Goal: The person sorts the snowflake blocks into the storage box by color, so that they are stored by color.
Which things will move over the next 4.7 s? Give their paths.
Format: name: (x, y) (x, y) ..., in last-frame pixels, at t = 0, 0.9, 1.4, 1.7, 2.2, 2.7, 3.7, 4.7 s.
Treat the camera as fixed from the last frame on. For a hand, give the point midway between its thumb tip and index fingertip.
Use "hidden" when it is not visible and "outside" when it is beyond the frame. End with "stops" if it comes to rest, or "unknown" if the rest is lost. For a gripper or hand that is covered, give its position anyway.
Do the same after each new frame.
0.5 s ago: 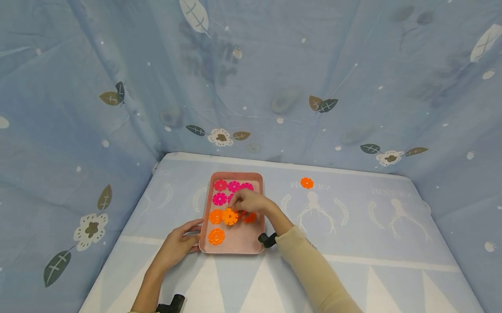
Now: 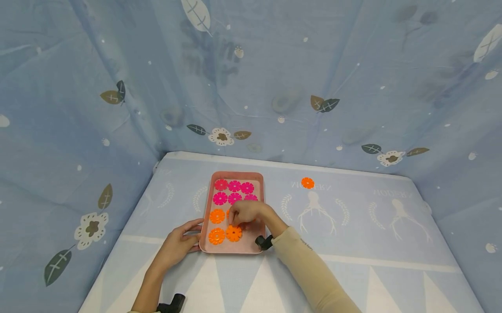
orange snowflake block: (307, 183) (307, 183) (307, 183) (307, 183) (307, 183) (307, 182) (299, 182) (246, 204)
right hand: (230, 225) (260, 199) (288, 182) (300, 176) (309, 180) (308, 182) (302, 178) (246, 196)

